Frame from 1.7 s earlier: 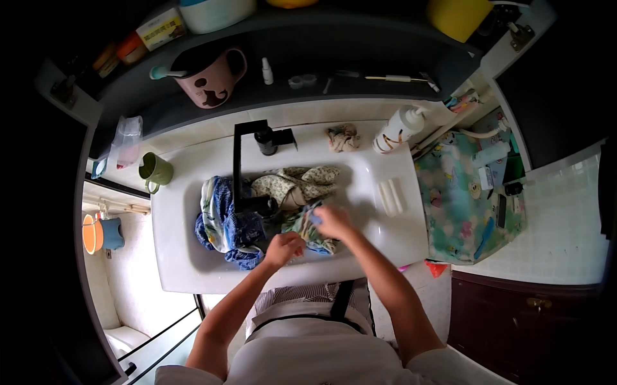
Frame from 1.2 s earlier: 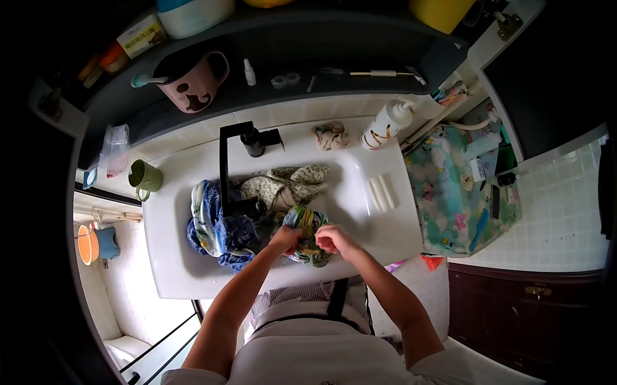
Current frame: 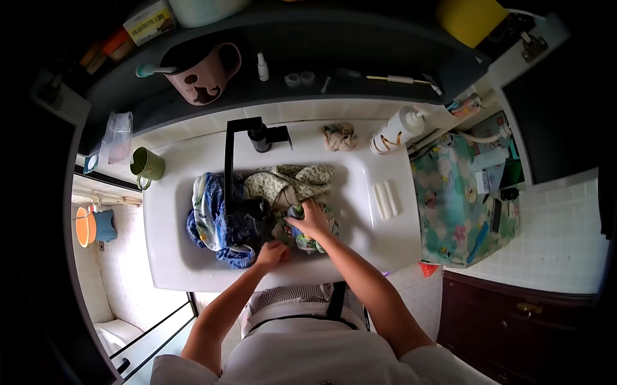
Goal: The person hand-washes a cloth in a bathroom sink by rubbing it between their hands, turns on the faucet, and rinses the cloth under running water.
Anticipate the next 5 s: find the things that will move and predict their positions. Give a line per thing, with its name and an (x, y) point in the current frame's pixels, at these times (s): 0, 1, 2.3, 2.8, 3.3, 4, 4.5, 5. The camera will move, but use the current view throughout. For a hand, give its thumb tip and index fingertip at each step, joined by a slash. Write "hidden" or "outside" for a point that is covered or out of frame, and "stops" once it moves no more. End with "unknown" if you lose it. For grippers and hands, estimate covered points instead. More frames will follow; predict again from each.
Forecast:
green and yellow cartoon-print cloth: (308, 231) (312, 237) (312, 219) (315, 219) (305, 225) (311, 227) (310, 219) (304, 223)
left hand: (285, 245)/(287, 250) (311, 241)/(305, 237) (321, 225)/(315, 236) (319, 217)/(318, 226) (310, 236)/(311, 247) (311, 234)/(311, 244) (310, 221)/(311, 232) (309, 231)/(309, 244)
right hand: (296, 215)/(303, 205) (314, 221)/(316, 225) (318, 237)/(326, 246) (331, 212)/(335, 216) (312, 223)/(317, 220) (322, 241)/(327, 250) (316, 216)/(314, 230) (308, 215)/(317, 214)

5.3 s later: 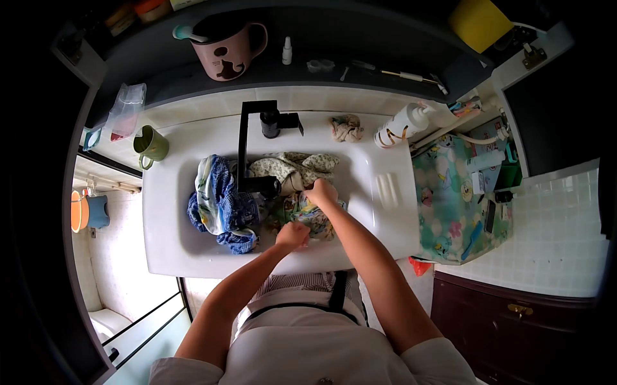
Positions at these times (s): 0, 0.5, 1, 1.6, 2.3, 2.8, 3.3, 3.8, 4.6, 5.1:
green and yellow cartoon-print cloth: (303, 214) (314, 217) (313, 211) (314, 202) (313, 209) (319, 216) (311, 212) (310, 228) (354, 220) (363, 206)
left hand: (306, 228)/(305, 237) (327, 209)/(320, 191) (324, 240)/(323, 208) (311, 237)/(302, 198) (293, 233)/(290, 204) (294, 226)/(285, 221) (281, 232)/(270, 220) (291, 245)/(295, 243) (339, 243)/(321, 189) (325, 235)/(319, 203)
right hand: (303, 192)/(314, 194) (320, 251)/(327, 254) (311, 227)/(331, 196) (306, 230)/(317, 191) (313, 223)/(326, 200) (298, 250)/(306, 223) (306, 238)/(299, 229) (306, 250)/(315, 229) (387, 221)/(389, 211) (394, 220)/(399, 191)

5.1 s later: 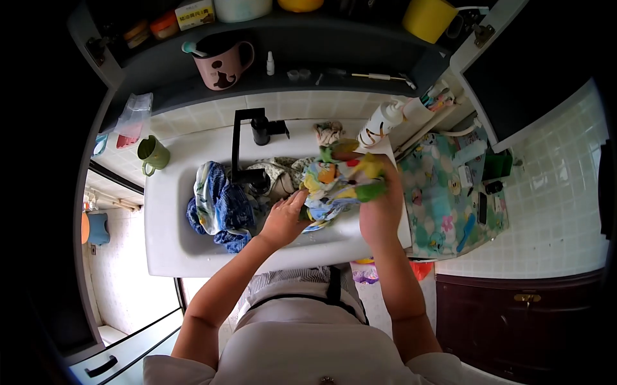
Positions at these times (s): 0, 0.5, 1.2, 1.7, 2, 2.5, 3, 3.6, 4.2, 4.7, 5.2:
green and yellow cartoon-print cloth: (339, 183) (315, 207) (316, 201) (314, 202) (314, 200) (314, 201) (314, 201) (316, 202) (317, 201) (310, 211) (307, 207)
left hand: (311, 222)/(304, 192) (297, 230)/(285, 197) unknown
right hand: (359, 180)/(359, 153) (324, 237)/(317, 221) (309, 235)/(307, 188) (309, 233)/(309, 192) (312, 229)/(312, 202) unknown

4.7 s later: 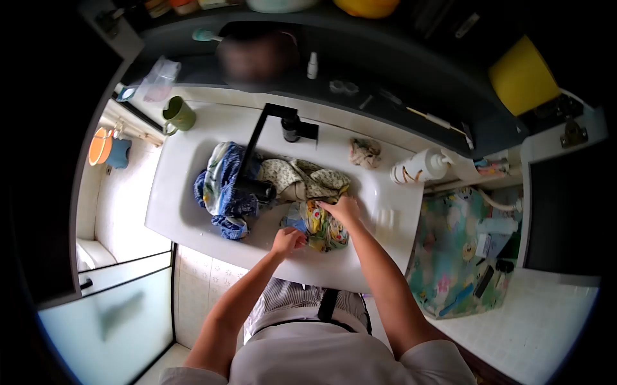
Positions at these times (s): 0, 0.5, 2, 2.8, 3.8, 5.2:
left hand: (300, 231)/(303, 236) (294, 226)/(292, 221) (317, 214)/(321, 223) (317, 201)/(303, 206) (316, 258)/(305, 253) (313, 211)/(302, 206)
right hand: (320, 205)/(340, 201) (308, 229)/(314, 228) (327, 212)/(328, 220) (329, 238)/(337, 223) (321, 244)/(327, 255) (334, 231)/(330, 233)

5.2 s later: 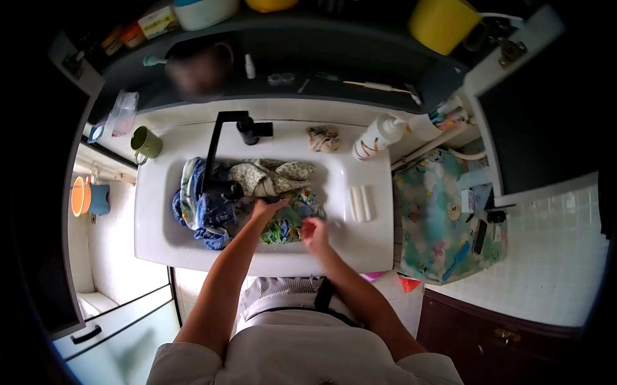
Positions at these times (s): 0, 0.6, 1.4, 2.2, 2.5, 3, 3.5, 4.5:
green and yellow cartoon-print cloth: (290, 218) (291, 225) (299, 227) (292, 213) (291, 212) (288, 217) (296, 226) (300, 229)
left hand: (287, 205)/(276, 204) (292, 243)/(293, 243) (298, 243)/(288, 247) (290, 200)/(287, 210) (287, 189)/(278, 189) (267, 204)/(259, 204) (289, 235)/(287, 235) (274, 220)/(265, 210)
right hand: (311, 219)/(307, 222) (289, 200)/(292, 204) (304, 254)/(313, 251) (293, 192)/(298, 202) (294, 184)/(300, 189) (302, 187)/(311, 194) (298, 262)/(308, 260) (318, 245)/(320, 234)

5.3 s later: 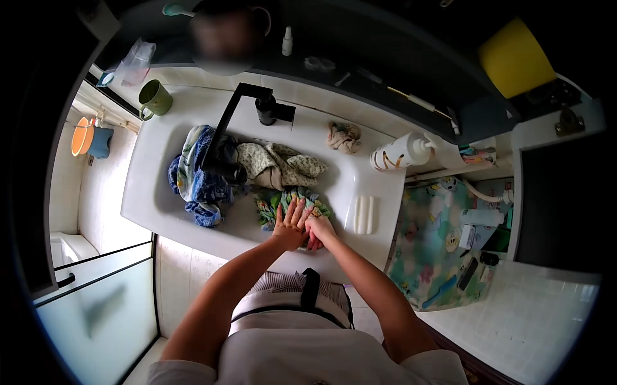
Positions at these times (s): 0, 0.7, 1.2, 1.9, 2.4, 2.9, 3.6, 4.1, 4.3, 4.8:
green and yellow cartoon-print cloth: (292, 214) (288, 212) (293, 217) (298, 213) (296, 204) (290, 213) (308, 232) (302, 222) (299, 212) (298, 207)
left hand: (309, 232)/(310, 207) (297, 225)/(300, 203) (281, 202)/(280, 202) (303, 217)/(303, 230) (298, 198)/(292, 205) (274, 215)/(275, 216) (300, 230)/(305, 218) (300, 247)/(295, 254) (297, 228)/(294, 235) (293, 217)/(291, 227)
right hand: (309, 227)/(311, 235) (309, 202)/(313, 203) (306, 217)/(312, 213) (302, 231)/(306, 242) (292, 217)/(295, 226) (289, 201)/(301, 198) (313, 209)/(310, 223) (304, 238)/(308, 251) (299, 217)/(301, 230) (310, 193)/(304, 196)

